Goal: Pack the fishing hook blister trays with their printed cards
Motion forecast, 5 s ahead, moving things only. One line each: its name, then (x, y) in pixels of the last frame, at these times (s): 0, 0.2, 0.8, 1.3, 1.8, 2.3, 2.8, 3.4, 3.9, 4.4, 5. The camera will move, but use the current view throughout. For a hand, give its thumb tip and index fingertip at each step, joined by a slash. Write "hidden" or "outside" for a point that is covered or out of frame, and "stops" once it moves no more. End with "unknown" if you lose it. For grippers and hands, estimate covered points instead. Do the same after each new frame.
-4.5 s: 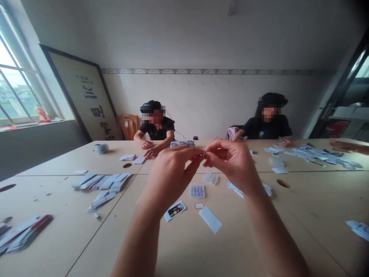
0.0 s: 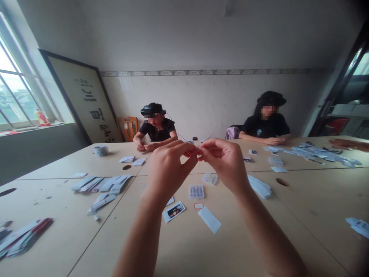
printed sticker card: (200, 146) (203, 142) (200, 145) (200, 143) (197, 140) (199, 148) (202, 141) (191, 136) (196, 137) (193, 136) (191, 147)
right hand: (199, 149)/(198, 152) (198, 149)/(198, 152) (199, 149)/(199, 152) (199, 152)/(199, 154) (201, 149)/(201, 151) (200, 150)/(201, 152) (202, 153)/(202, 155) (202, 155)/(202, 154) (203, 153)/(204, 154) (206, 152)/(207, 154) (202, 153)/(205, 149)

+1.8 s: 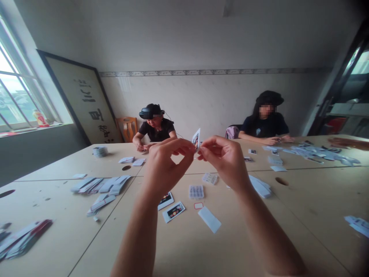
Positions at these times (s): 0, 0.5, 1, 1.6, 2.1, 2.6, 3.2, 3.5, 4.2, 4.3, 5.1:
printed sticker card: (196, 140) (197, 147) (201, 141) (190, 136) (195, 136) (191, 136) (190, 147) (189, 143) (191, 150) (191, 150) (192, 159)
white sticker backing paper: hidden hidden hidden hidden hidden hidden (198, 147) (198, 148) (200, 153) (199, 153) (199, 158)
left hand: (191, 151)/(196, 150) (195, 150)/(198, 152) (198, 154)/(196, 158) (198, 152)/(197, 158) (197, 151)/(197, 156) (196, 151)/(195, 155) (193, 150)/(192, 154) (196, 151)/(194, 155) (187, 152)/(186, 158) (186, 152)/(185, 158) (187, 157)/(189, 162)
right hand: (200, 149)/(200, 151) (199, 150)/(200, 152) (201, 153)/(201, 154) (201, 154)/(201, 154) (202, 153)/(203, 153) (205, 152)/(206, 154) (200, 153)/(204, 149) (196, 153)/(196, 155) (203, 149)/(206, 153) (204, 149)/(207, 154) (200, 150)/(205, 160)

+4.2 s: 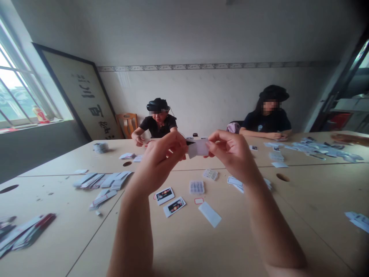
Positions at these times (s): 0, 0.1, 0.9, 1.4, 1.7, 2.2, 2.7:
printed sticker card: (191, 145) (191, 145) (193, 155) (190, 154) (187, 166) (188, 176) (173, 160)
white sticker backing paper: (200, 148) (200, 148) (200, 154) (202, 151) (203, 163) (212, 168) (201, 156)
left hand: (187, 147)/(187, 153) (187, 148)/(185, 154) (187, 153)/(189, 158) (177, 152)/(180, 156) (171, 164)/(175, 168) (170, 173)/(176, 181) (158, 158)/(161, 162)
right hand: (204, 144)/(206, 149) (205, 144)/(207, 149) (200, 146)/(205, 155) (205, 143)/(213, 154) (209, 152)/(221, 166) (218, 157)/(226, 173) (210, 146)/(215, 158)

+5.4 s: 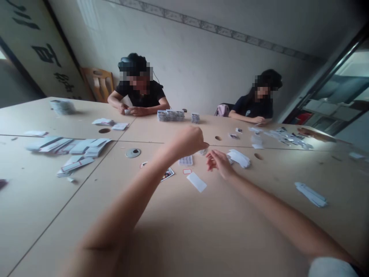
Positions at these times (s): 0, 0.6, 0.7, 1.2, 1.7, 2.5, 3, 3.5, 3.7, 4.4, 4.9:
printed sticker card: hidden (191, 159) (193, 159) (194, 162) (198, 154) (196, 151) (206, 136) (195, 138) stops
clear plastic fishing hook tray: (186, 160) (186, 160) (186, 160) (186, 160) (190, 155) (190, 156) (198, 159) (191, 155) (190, 154) (191, 153) (194, 155)
left hand: (203, 146)/(198, 150) (196, 167)/(193, 161) (196, 167)/(193, 161) (200, 169)/(191, 163) (187, 167)/(189, 165) (189, 169)/(187, 152) (196, 164)/(193, 158) (187, 152)/(190, 162) (191, 156)/(191, 159) (188, 157)/(187, 163) (193, 163)/(193, 159)
right hand: (211, 149)/(208, 156) (196, 158)/(199, 161) (195, 159)/(199, 161) (194, 161)/(195, 164) (197, 156)/(199, 152) (195, 150)/(195, 151) (202, 146)/(210, 137) (194, 153)/(196, 140) (194, 153)/(197, 141) (193, 152)/(200, 142) (191, 157)/(199, 142)

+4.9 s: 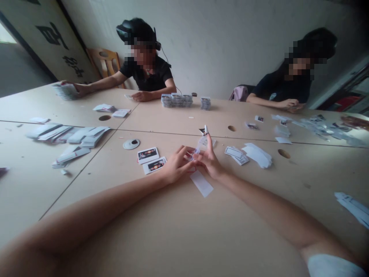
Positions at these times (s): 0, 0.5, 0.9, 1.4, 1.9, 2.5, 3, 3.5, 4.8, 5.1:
printed sticker card: (204, 130) (201, 129) (209, 140) (207, 150) (202, 149) (200, 158) (199, 157) stops
clear plastic fishing hook tray: (195, 155) (192, 158) (191, 159) (195, 159) (195, 161) stops
left hand: (197, 161)/(197, 154) (197, 160)/(189, 147) (195, 158)/(189, 149) (193, 156)/(193, 149) (193, 159)/(192, 149) (196, 161)/(192, 154) stops
right hand: (194, 154)/(206, 134) (195, 154)/(200, 134) (211, 143)/(212, 137) (208, 150)/(206, 150) (204, 147)/(203, 148) (194, 157)/(195, 159) (195, 155)/(194, 155) (195, 153)/(194, 155) stops

